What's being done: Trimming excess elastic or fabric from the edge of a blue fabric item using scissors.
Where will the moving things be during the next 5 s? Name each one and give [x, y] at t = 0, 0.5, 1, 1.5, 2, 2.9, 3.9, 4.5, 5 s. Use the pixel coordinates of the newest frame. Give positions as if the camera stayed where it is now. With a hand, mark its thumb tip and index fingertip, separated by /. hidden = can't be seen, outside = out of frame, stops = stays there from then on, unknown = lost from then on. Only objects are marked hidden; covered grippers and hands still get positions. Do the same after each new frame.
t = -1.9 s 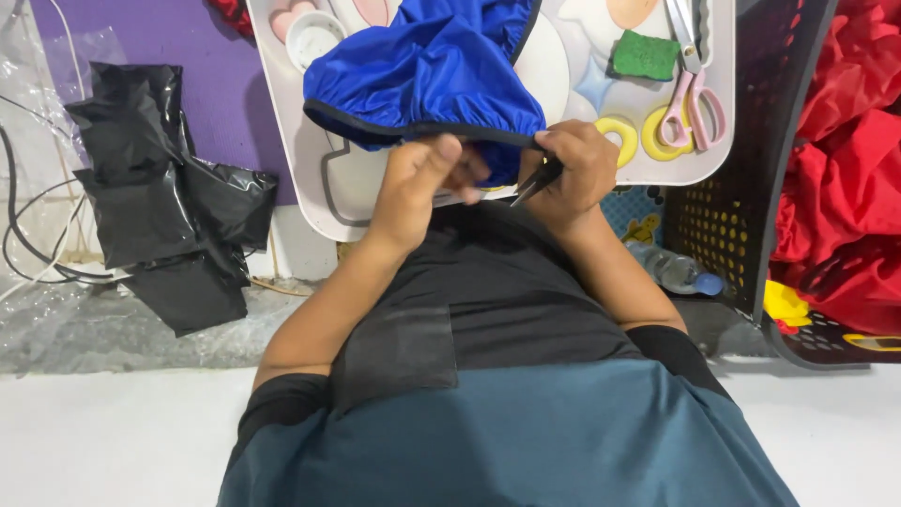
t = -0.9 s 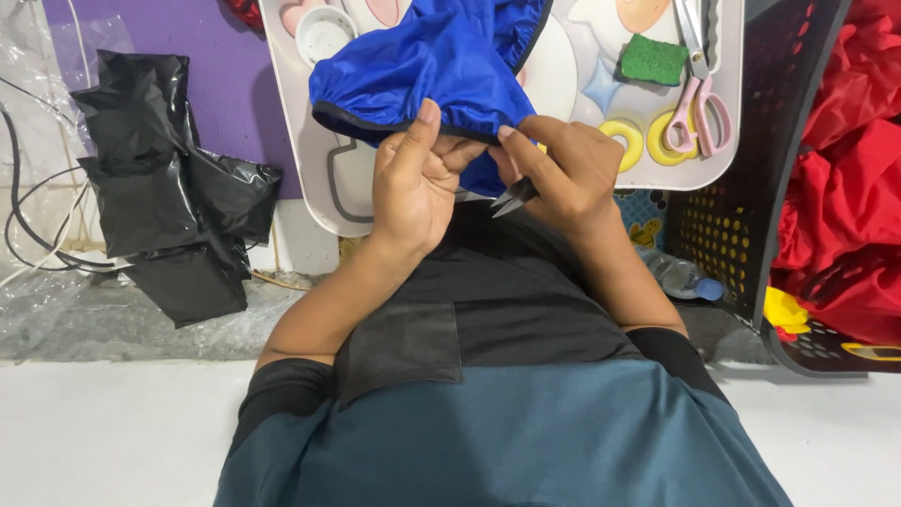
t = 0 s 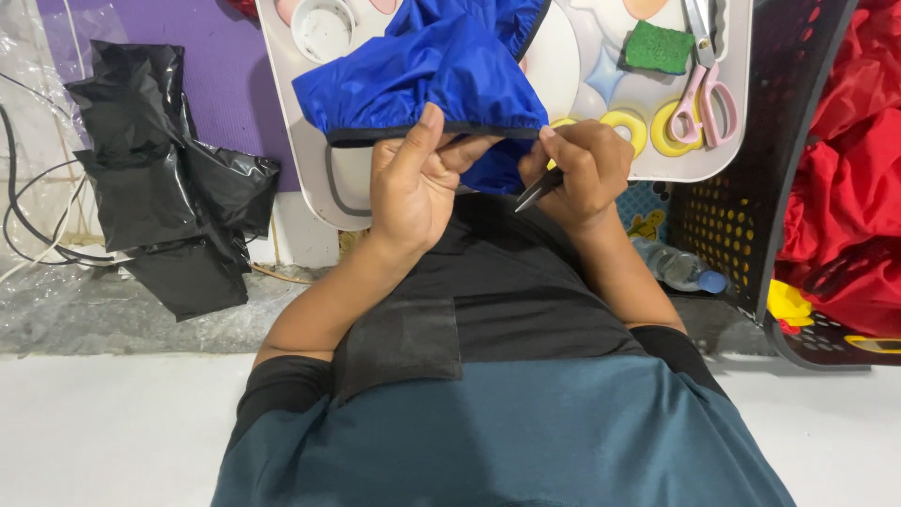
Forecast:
blue fabric cover with black elastic trim: [439, 77] [443, 79] [468, 82] [450, 97] [450, 97] [445, 86] [455, 93] [456, 98] [451, 101]
small black thread snips: [542, 189] [539, 184] [580, 168] [615, 132] [621, 125] [551, 173] [565, 181] [589, 185] [588, 187]
left hand: [430, 106]/[469, 122] [462, 137]/[489, 145] [455, 110]/[466, 105] [396, 134]/[387, 161] [394, 133]/[389, 158] [441, 135]/[444, 133] [393, 133]/[398, 161] [393, 134]/[394, 160] [378, 120]/[386, 152]
right hand: [540, 133]/[545, 131] [537, 120]/[524, 114] [554, 119]/[551, 114] [566, 112]/[567, 126] [569, 111]/[569, 126] [521, 127]/[528, 120] [583, 111]/[574, 120] [603, 118]/[599, 127] [593, 129]/[595, 124]

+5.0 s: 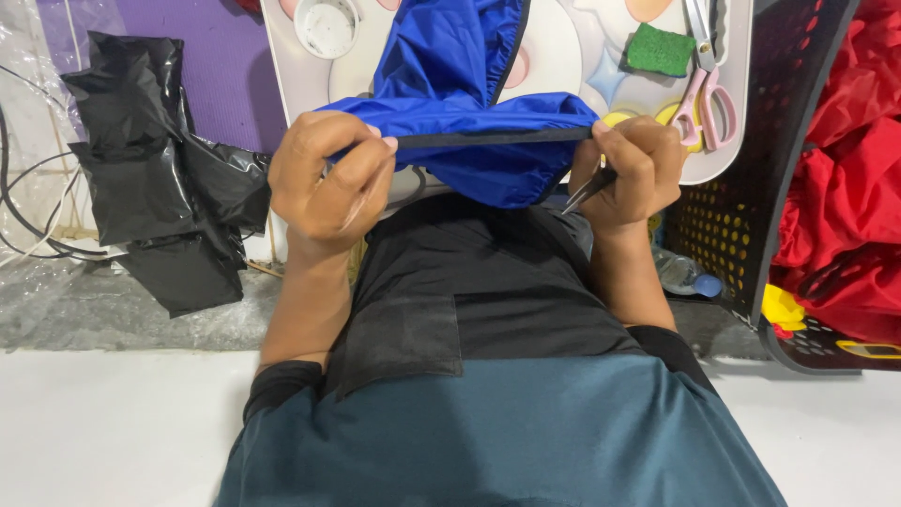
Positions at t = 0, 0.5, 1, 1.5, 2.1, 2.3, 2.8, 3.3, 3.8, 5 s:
blue fabric cover with black elastic trim: [458, 99] [456, 93] [456, 94] [455, 89] [458, 66] [433, 53] [398, 80] [416, 102] [416, 102] [422, 97]
small black thread snips: [591, 187] [631, 139] [644, 120] [600, 139] [541, 143] [580, 119] [551, 167] [608, 123] [608, 125] [563, 193]
left hand: [385, 115]/[392, 148] [416, 122]/[417, 142] [386, 119]/[388, 148] [431, 125]/[430, 124] [394, 81]/[413, 95] [348, 44]/[377, 75] [415, 113]/[431, 108] [392, 122]/[403, 143] [399, 118]/[401, 143] [413, 135]/[415, 168]
right hand: [598, 130]/[600, 125] [582, 107]/[581, 112] [595, 98]/[597, 104] [555, 117]/[566, 98] [533, 73]/[545, 85] [581, 35]/[574, 43] [530, 102]/[529, 98] [562, 103]/[559, 121] [560, 107]/[561, 124] [575, 140]/[574, 144]

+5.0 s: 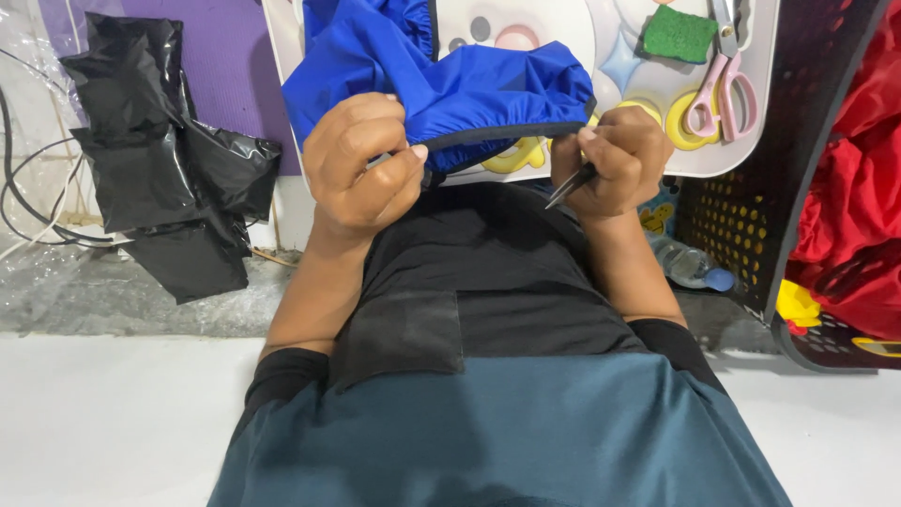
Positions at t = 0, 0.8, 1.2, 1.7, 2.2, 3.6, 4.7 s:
blue fabric cover with black elastic trim: [422, 82] [419, 80] [431, 69] [484, 61] [498, 60] [467, 36] [460, 44]
small black thread snips: [572, 184] [533, 143] [550, 174] [662, 112] [671, 103] [638, 64] [606, 113]
left hand: [412, 124]/[414, 159] [435, 115]/[438, 136] [494, 116]/[492, 152] [416, 110]/[445, 114] [458, 73]/[479, 80] [435, 53]/[437, 53] [446, 87]/[444, 107]
right hand: [585, 129]/[584, 132] [520, 152]/[532, 126] [524, 159]/[540, 128] [658, 74]/[663, 64] [666, 56]/[655, 53] [629, 5]/[619, 8] [609, 53]/[608, 56]

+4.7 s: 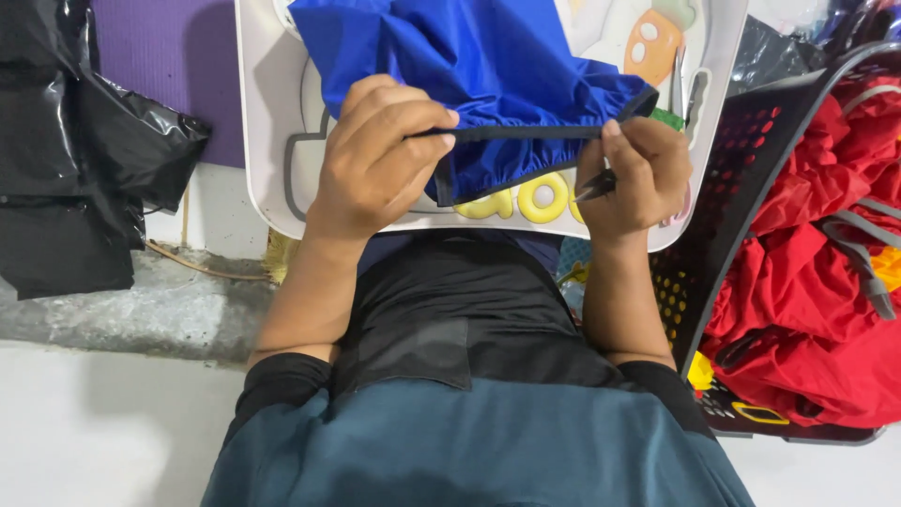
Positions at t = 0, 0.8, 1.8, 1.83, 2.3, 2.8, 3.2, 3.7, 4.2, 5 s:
blue fabric cover with black elastic trim: [472, 82] [471, 101] stops
small black thread snips: [598, 184] [596, 198] [561, 171] [556, 175] [532, 185] [522, 185] [526, 186] [524, 188] [527, 191] [519, 192]
left hand: [451, 124]/[446, 145] [453, 148]/[456, 168] [482, 135]/[483, 148] [485, 135]/[485, 149] [483, 150]/[484, 175] [479, 160]/[484, 182] [480, 160]/[486, 182] [474, 160]/[481, 188] [456, 156]/[472, 185] [453, 161]/[465, 189]
right hand: [610, 128]/[611, 131] [601, 144]/[601, 148] [551, 186]/[572, 152] [547, 191]/[568, 155] [528, 198]/[542, 170] [521, 201]/[535, 175] [527, 201]/[539, 177] [518, 209]/[538, 177] [528, 206]/[541, 180] [515, 206]/[531, 180]

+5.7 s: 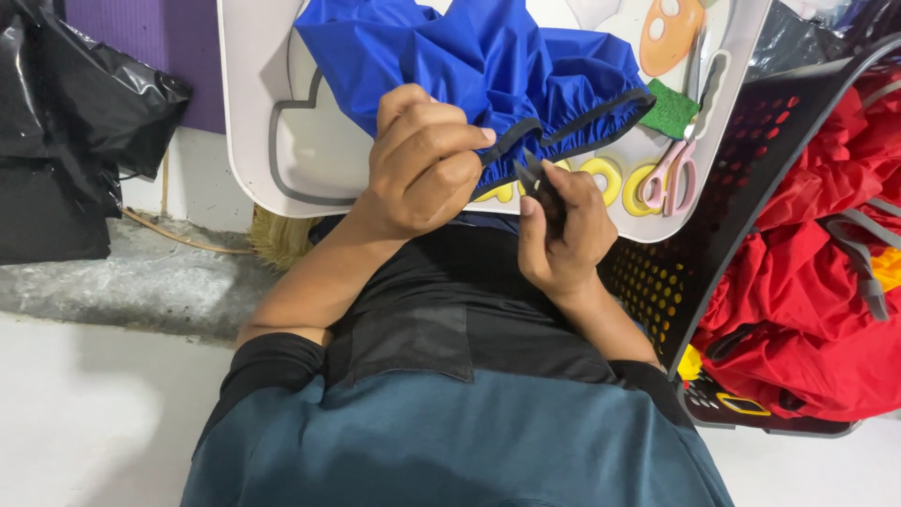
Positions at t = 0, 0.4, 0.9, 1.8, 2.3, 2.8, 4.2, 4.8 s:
small black thread snips: [541, 189] [525, 178] [524, 176] [534, 178] [525, 176] [531, 177] [535, 186] [542, 179]
left hand: [457, 127]/[471, 165] [468, 143]/[478, 173] [482, 145]/[475, 180] [474, 137]/[472, 173] [471, 139]/[474, 174] [467, 136]/[478, 169] [460, 119]/[478, 143] [482, 122]/[480, 134]
right hand: [530, 198]/[551, 169] [512, 194]/[541, 166] [514, 186]/[532, 160] [528, 192]/[548, 167] [512, 191]/[542, 164] [522, 190]/[545, 169] [520, 197]/[546, 169] [537, 189]/[550, 162]

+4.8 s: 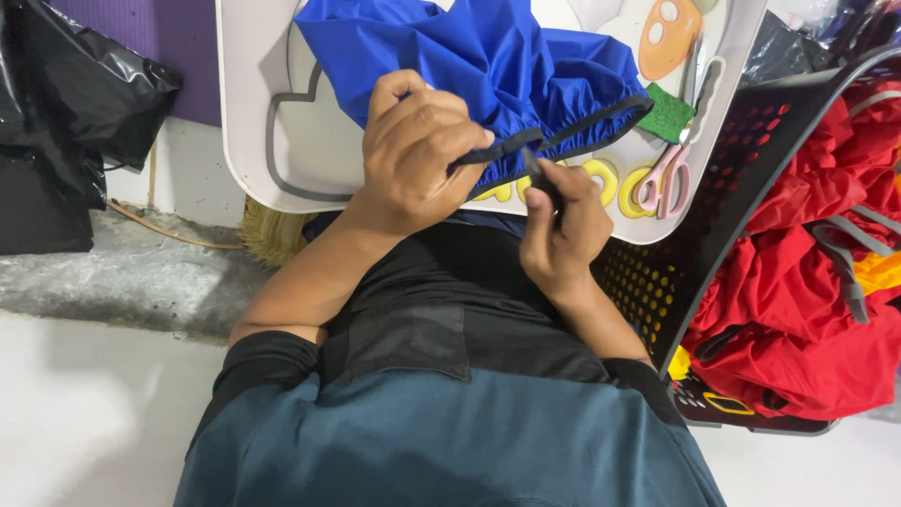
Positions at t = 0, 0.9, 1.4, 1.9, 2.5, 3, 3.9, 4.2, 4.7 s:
small black thread snips: [542, 180] [597, 209] [551, 124] [558, 118] [511, 139] [509, 136] [527, 135] [513, 143] [507, 136]
left hand: [485, 122]/[484, 134] [510, 146]/[511, 135] [503, 159]/[490, 144] [481, 109]/[473, 108] [494, 124]/[484, 115] [492, 116]/[489, 112] [484, 112]/[482, 110] [475, 111]/[479, 111] [477, 121]/[473, 116]
right hand: [537, 190]/[549, 163] [545, 183]/[552, 165] [514, 104]/[513, 106] [548, 136]/[562, 116] [518, 159]/[528, 129] [514, 158]/[526, 126] [529, 154]/[540, 124] [512, 157]/[528, 129] [511, 153]/[521, 127]

